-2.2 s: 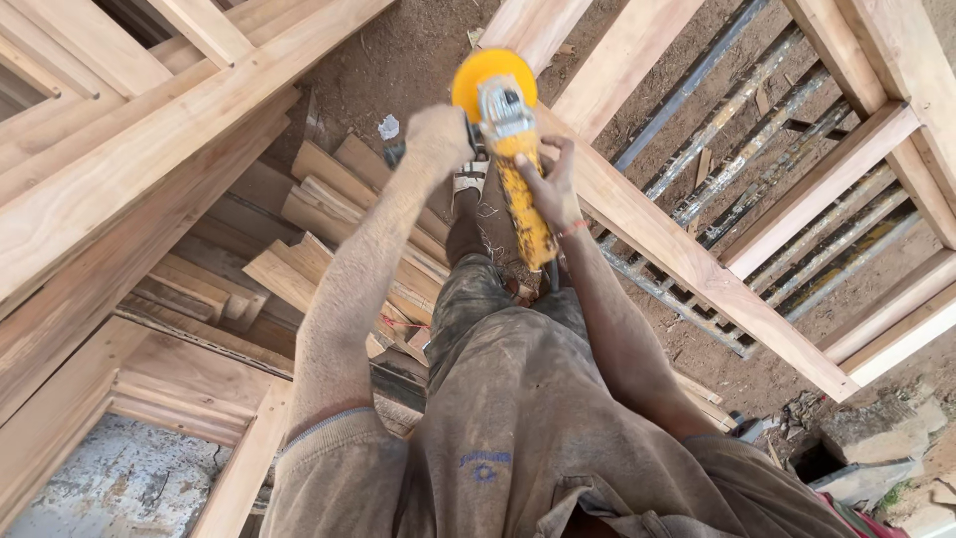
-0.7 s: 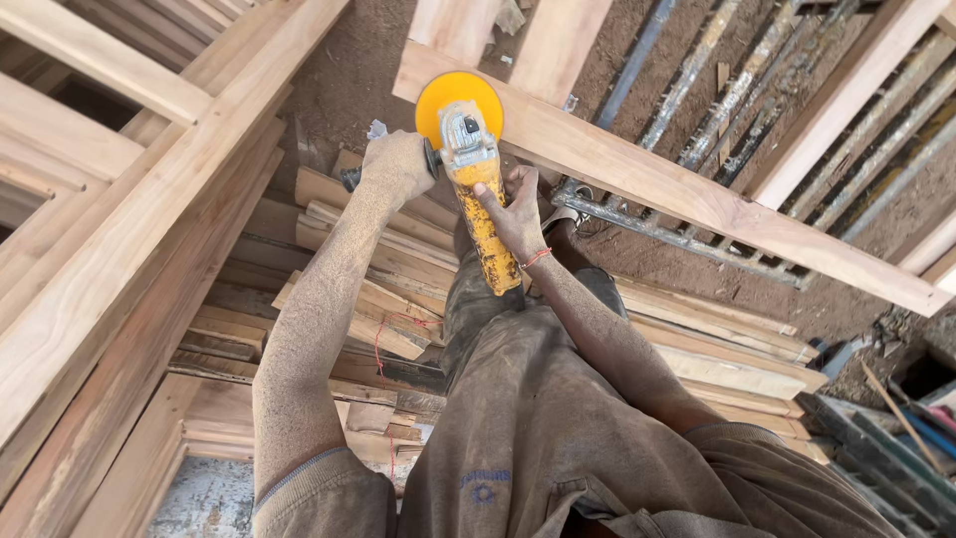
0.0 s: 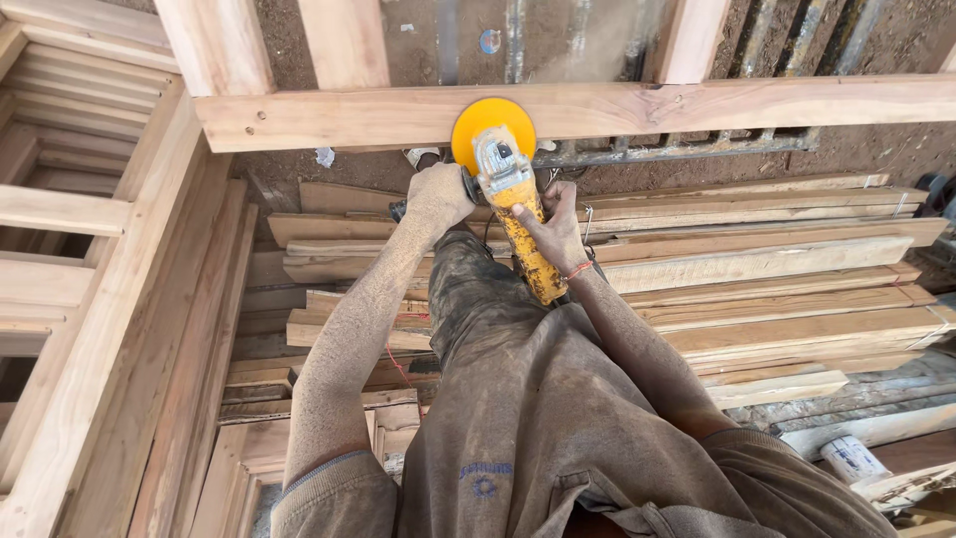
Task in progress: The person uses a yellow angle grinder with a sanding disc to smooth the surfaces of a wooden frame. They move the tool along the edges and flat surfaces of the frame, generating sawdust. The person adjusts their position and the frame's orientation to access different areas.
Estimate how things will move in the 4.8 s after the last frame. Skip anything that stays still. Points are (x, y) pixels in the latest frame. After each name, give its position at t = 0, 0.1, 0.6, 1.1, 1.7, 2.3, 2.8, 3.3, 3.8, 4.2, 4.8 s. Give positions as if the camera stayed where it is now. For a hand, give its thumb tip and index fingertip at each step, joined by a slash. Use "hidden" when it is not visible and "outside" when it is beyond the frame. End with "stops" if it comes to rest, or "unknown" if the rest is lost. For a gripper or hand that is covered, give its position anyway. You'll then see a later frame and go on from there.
yellow angle grinder with sanding disc: (511, 190) (540, 191) (672, 180) (567, 182) (295, 178) (285, 174) (248, 161) (248, 148) (318, 168) (379, 171) (568, 165)
left hand: (473, 191)/(458, 190) (505, 190)/(487, 191) (624, 173)/(618, 166) (524, 183)/(515, 178) (274, 204)/(254, 203) (255, 177)/(245, 195) (217, 165)/(205, 173) (209, 165)/(201, 173) (279, 175)/(270, 177) (341, 175)/(329, 175) (534, 159)/(517, 164)
right hand: (519, 208)/(547, 195) (546, 209)/(578, 196) (683, 194)/(702, 197) (573, 195)/(595, 186) (306, 198)/(342, 174) (287, 188)/(330, 169) (258, 178)/(301, 161) (253, 174)/(300, 156) (322, 190)/(367, 174) (384, 188)/(424, 178) (573, 181)/(604, 179)

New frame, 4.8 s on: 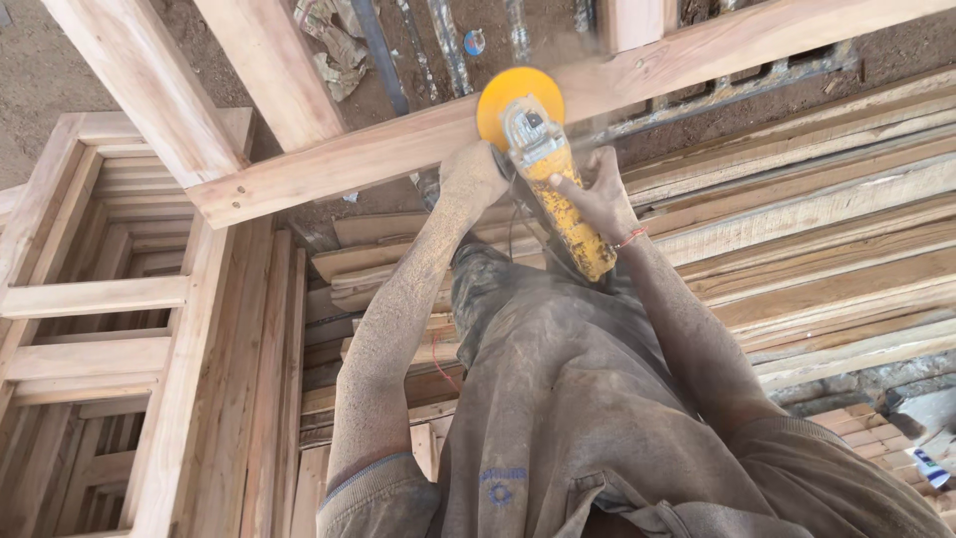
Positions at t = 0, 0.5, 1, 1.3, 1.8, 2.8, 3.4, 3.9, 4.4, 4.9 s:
yellow angle grinder with sanding disc: (547, 164) (671, 126) (477, 191) (309, 247) (311, 243) (287, 69) (332, 185) (299, 19) outside outside
left hand: (509, 168)/(496, 175) (617, 120)/(610, 120) (436, 209)/(432, 206) (295, 272)/(289, 280) (293, 262)/(291, 269) (266, 106)/(261, 117) (320, 208)/(316, 221) (291, 56)/(281, 73) outside outside
right hand: (554, 181)/(589, 169) (685, 135)/(699, 136) (488, 204)/(509, 187) (322, 269)/(345, 235) (321, 253)/(343, 220) (277, 77)/(305, 67) (327, 197)/(348, 178) (290, 19)/(323, 15) outside outside

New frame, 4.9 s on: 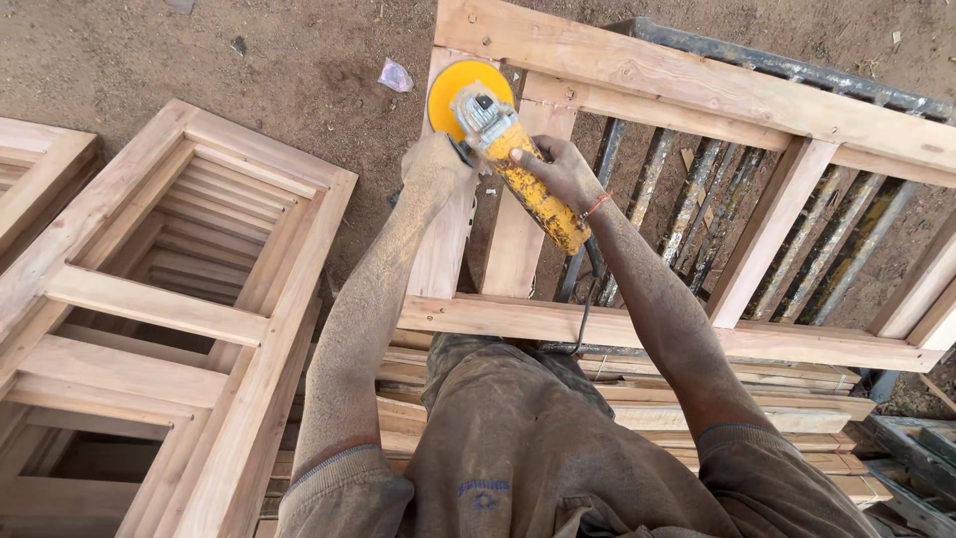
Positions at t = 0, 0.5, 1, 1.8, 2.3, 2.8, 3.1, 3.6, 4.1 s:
yellow angle grinder with sanding disc: (505, 146) (521, 126) (523, 128) (526, 98) (540, 97) (749, 138) (790, 179) (609, 95) (546, 108)
left hand: (473, 149)/(449, 148) (485, 133)/(463, 132) (482, 127)/(461, 128) (484, 111)/(464, 100) (496, 95)/(477, 91) (688, 132)/(677, 123) (748, 152)/(739, 140) (553, 85)/(543, 75) (507, 113)/(483, 99)
right hand: (512, 156)/(521, 152) (528, 129)/(531, 128) (531, 132)/(536, 135) (538, 105)/(543, 114) (554, 102)/(555, 109) (774, 149)/(752, 160) (816, 184)/(788, 185) (636, 105)/(615, 114) (566, 119)/(563, 123)

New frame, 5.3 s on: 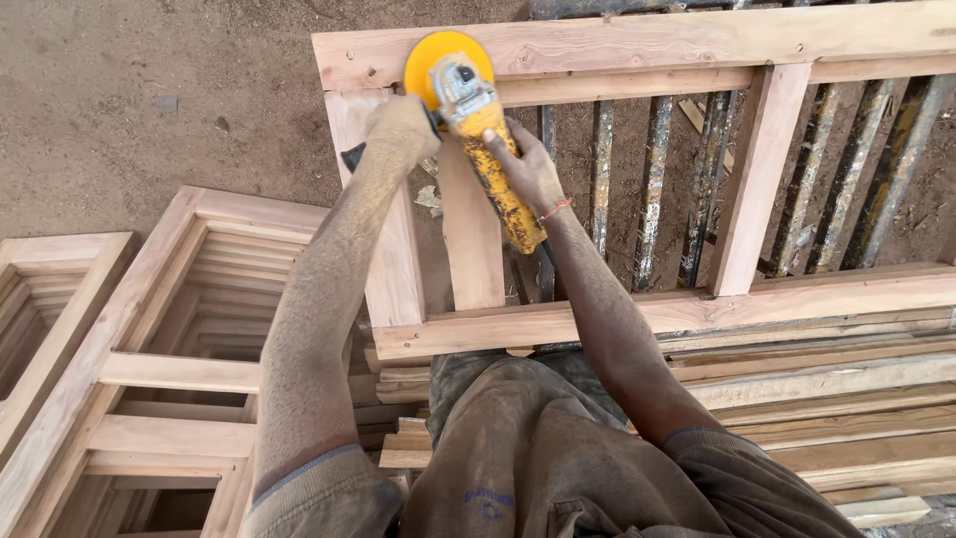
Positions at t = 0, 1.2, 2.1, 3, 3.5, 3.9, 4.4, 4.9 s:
yellow angle grinder with sanding disc: (476, 127) (422, 158) (431, 134) (394, 138) (533, 122) (740, 107) (573, 98) (384, 184)
left hand: (427, 141)/(415, 138) (392, 162)/(380, 170) (405, 155)/(389, 158) (372, 144)/(355, 163) (501, 136)/(476, 142) (683, 112)/(669, 110) (530, 109)/(510, 99) (355, 202)/(348, 207)
right hand: (487, 134)/(501, 121) (426, 175)/(448, 150) (438, 147)/(460, 126) (392, 144)/(418, 114) (544, 130)/(561, 117) (762, 112)/(745, 117) (587, 104)/(582, 109) (386, 197)/(401, 173)

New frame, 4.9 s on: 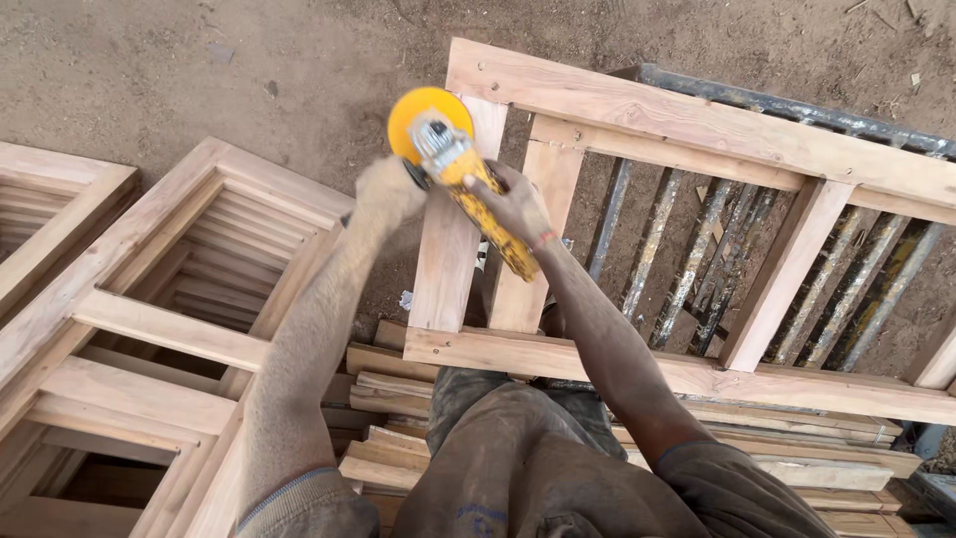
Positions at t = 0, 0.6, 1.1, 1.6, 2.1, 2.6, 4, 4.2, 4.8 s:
yellow angle grinder with sanding disc: (459, 172) (500, 162) (414, 352) (462, 294) (486, 256) (434, 371) (539, 432) (672, 450) (504, 415)
left hand: (423, 180)/(409, 182) (458, 168)/(446, 172) (396, 363)/(383, 371) (438, 305)/(428, 311) (452, 266)/(438, 272) (415, 389)/(403, 390) (510, 435)/(494, 433) (629, 434)/(625, 429) (466, 415)/(454, 411)
right hand: (469, 184)/(478, 167) (505, 168)/(516, 150) (416, 373)/(435, 333) (465, 310)/(482, 275) (490, 271)/(511, 243) (439, 400)/(455, 362) (549, 465)/(566, 429) (686, 470)/(678, 457) (514, 441)/(527, 415)

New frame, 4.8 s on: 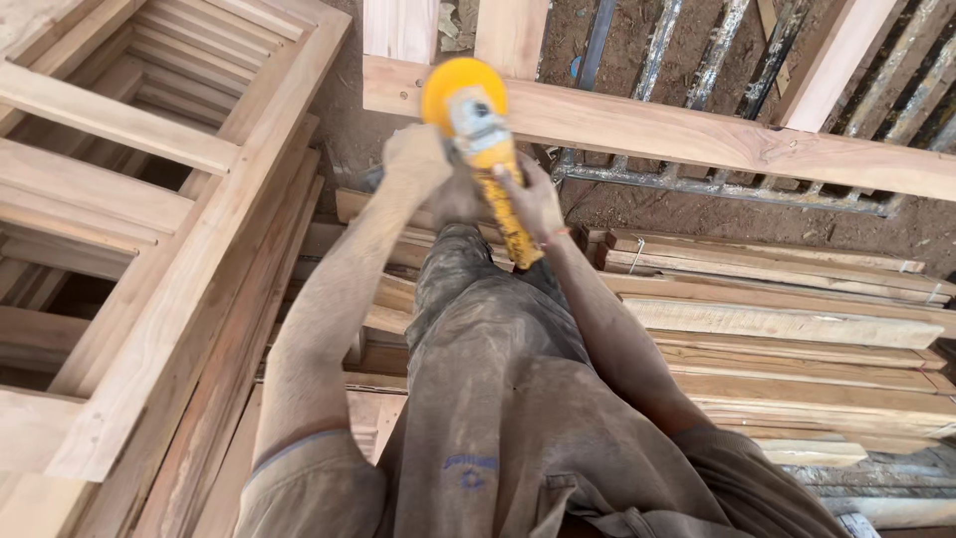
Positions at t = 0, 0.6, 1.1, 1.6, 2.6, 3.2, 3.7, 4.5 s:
yellow angle grinder with sanding disc: (488, 154) (457, 163) (431, 147) (638, 209) (542, 198) (580, 191) (729, 216) (534, 166)
left hand: (445, 157)/(431, 158) (417, 175)/(410, 172) (404, 152)/(387, 153) (602, 187)/(597, 183) (511, 193)/(496, 187) (545, 191)/(524, 186) (700, 201)/(686, 194) (504, 189)/(492, 199)
right hand: (499, 172)/(517, 156) (438, 173)/(472, 159) (411, 164)/(456, 151) (642, 201)/(632, 206) (541, 197)/(555, 195) (603, 206)/(609, 180) (750, 224)/(740, 218) (622, 185)/(594, 187)

